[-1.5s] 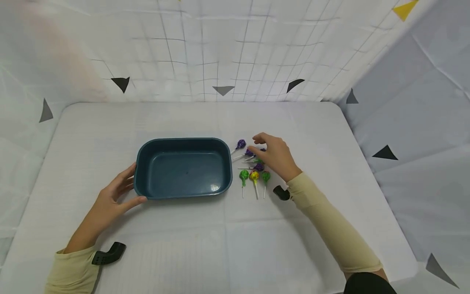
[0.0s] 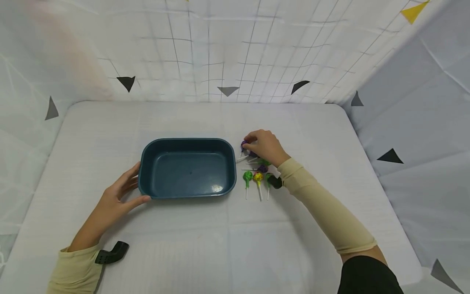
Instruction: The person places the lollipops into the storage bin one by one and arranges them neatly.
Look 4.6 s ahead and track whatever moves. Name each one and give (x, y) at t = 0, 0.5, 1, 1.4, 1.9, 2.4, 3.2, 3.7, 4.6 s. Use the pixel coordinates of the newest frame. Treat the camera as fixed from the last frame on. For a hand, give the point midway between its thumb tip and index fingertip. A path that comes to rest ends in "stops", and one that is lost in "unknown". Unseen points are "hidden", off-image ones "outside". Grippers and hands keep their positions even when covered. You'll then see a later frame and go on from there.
purple lollipop with white stick: (243, 147) (243, 147) (244, 145) (244, 143) (241, 141) (236, 140) (220, 144) (210, 146) (195, 150)
right hand: (248, 144) (248, 144) (250, 142) (249, 139) (246, 138) (240, 138) (224, 141) (214, 143) (198, 148)

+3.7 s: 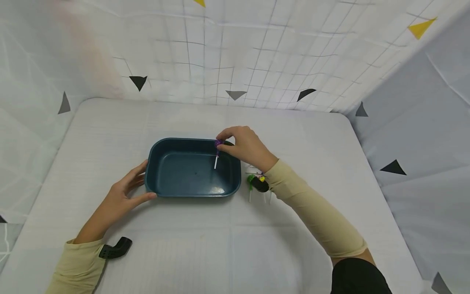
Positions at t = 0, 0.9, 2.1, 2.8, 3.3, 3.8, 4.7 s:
purple lollipop with white stick: (218, 147) (203, 151) (186, 155) (173, 159) (167, 163) (163, 163) (160, 163)
right hand: (222, 145) (206, 149) (189, 153) (177, 158) (170, 160) (165, 160) (164, 161)

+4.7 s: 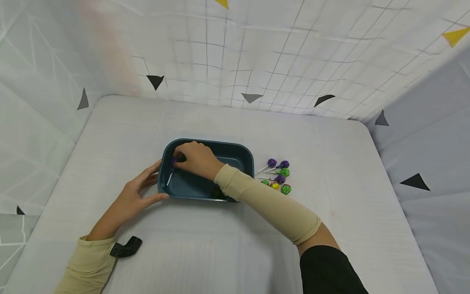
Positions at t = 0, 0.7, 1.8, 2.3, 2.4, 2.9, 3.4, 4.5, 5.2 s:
right hand: (178, 162) (177, 162) (179, 160) (182, 157) (183, 156) (190, 151) (200, 149) (229, 142) (242, 144)

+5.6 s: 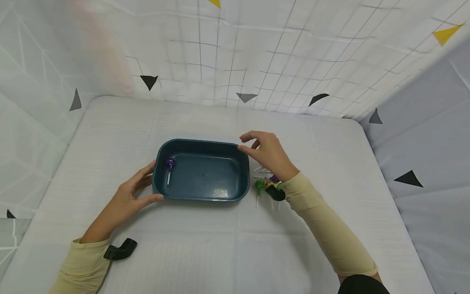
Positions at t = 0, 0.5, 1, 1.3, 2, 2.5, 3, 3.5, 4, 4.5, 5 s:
purple lollipop with white stick: (266, 163) (266, 163) (266, 163) (266, 163) (265, 164) (265, 164) (264, 163) (264, 163) (264, 159) (264, 156) (263, 153)
right hand: (244, 145) (253, 147) (262, 150) (266, 152) (272, 158) (270, 162) (269, 162) (269, 161) (269, 158) (268, 155) (267, 152)

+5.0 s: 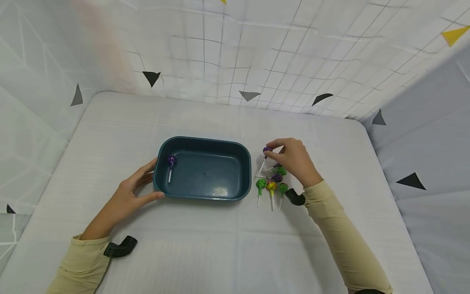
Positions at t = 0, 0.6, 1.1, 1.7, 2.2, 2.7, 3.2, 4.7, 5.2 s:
purple lollipop with white stick: (266, 153) (264, 150) (257, 149) (247, 149) (241, 150) (235, 150) (230, 150) (214, 151) (210, 152)
right hand: (270, 152) (266, 149) (259, 148) (250, 148) (242, 149) (237, 149) (232, 148) (217, 151) (212, 151)

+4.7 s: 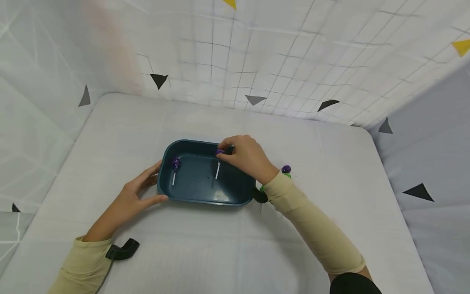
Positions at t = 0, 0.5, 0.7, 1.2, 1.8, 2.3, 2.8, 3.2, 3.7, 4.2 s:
purple lollipop with white stick: (220, 154) (215, 155) (212, 155) (207, 156) (195, 159) (190, 162) (186, 163) stops
right hand: (222, 154) (217, 155) (215, 155) (209, 156) (197, 159) (193, 161) (189, 162) stops

